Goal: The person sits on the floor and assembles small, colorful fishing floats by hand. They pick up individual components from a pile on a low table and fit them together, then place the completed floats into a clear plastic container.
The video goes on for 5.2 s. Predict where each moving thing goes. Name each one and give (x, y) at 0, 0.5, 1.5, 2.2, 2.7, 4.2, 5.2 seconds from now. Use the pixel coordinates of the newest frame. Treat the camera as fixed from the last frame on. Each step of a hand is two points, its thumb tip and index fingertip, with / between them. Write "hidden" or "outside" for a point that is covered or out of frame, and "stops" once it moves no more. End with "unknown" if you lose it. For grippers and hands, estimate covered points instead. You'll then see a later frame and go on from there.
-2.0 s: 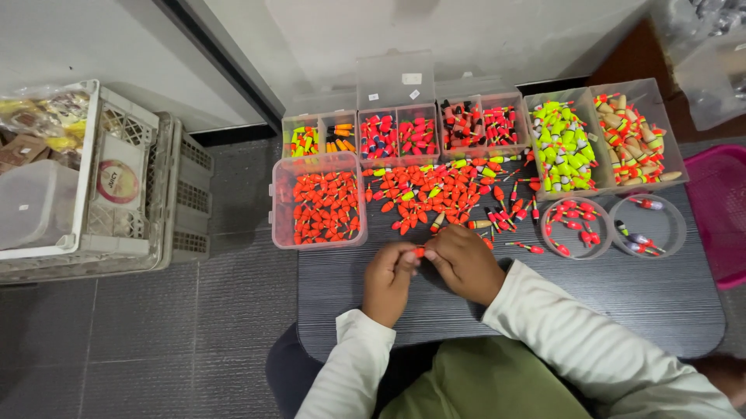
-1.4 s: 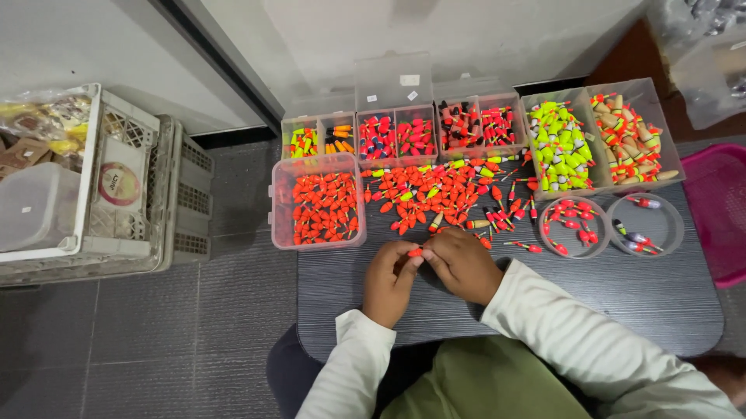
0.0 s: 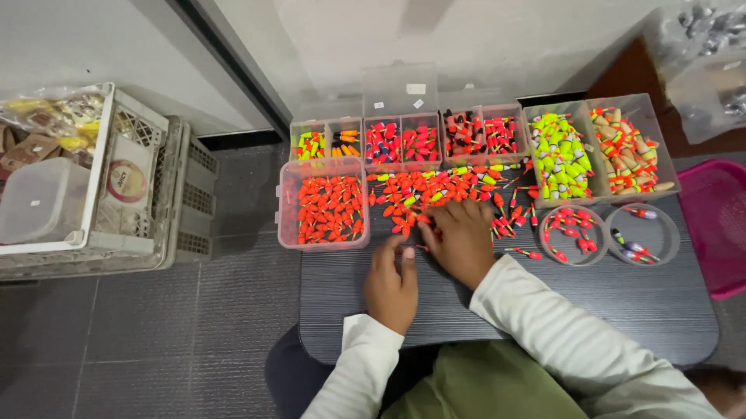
left hand: (409, 250)/(404, 238) (402, 248)/(409, 253) (403, 249)/(410, 260) (397, 248)/(406, 259) (399, 248)/(408, 260) (372, 233)/(362, 228) (407, 245)/(414, 256)
right hand: (422, 224)/(428, 214) (410, 255)/(409, 233) (414, 255)/(416, 249) (412, 258)/(412, 248) (413, 261)/(412, 243) (425, 223)/(432, 213) (418, 247)/(412, 233)

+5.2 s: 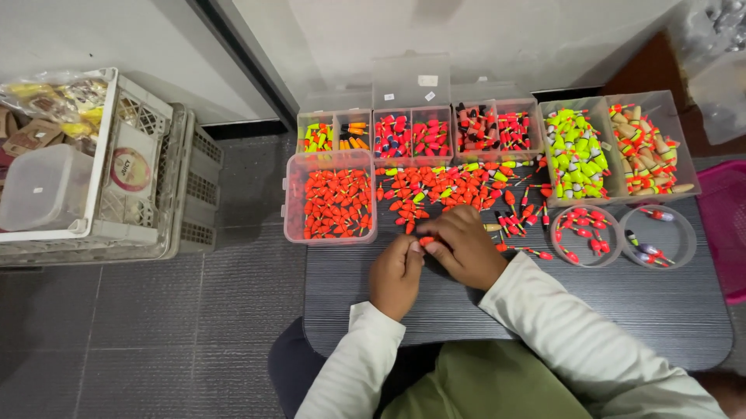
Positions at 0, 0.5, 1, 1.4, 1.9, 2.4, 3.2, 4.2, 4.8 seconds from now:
left hand: (415, 243)/(421, 254) (409, 241)/(418, 253) (412, 243)/(421, 256) (413, 243)/(421, 257) (409, 241)/(418, 254) (409, 241)/(419, 254) (341, 216)/(345, 235) (417, 255)/(422, 257) (421, 264)/(425, 267)
right hand: (426, 245)/(420, 231) (422, 251)/(419, 235) (425, 247)/(425, 241) (426, 249)/(424, 243) (425, 251)/(422, 234) (425, 248)/(422, 236) (423, 225)/(429, 210) (428, 267)/(427, 257) (435, 268)/(439, 266)

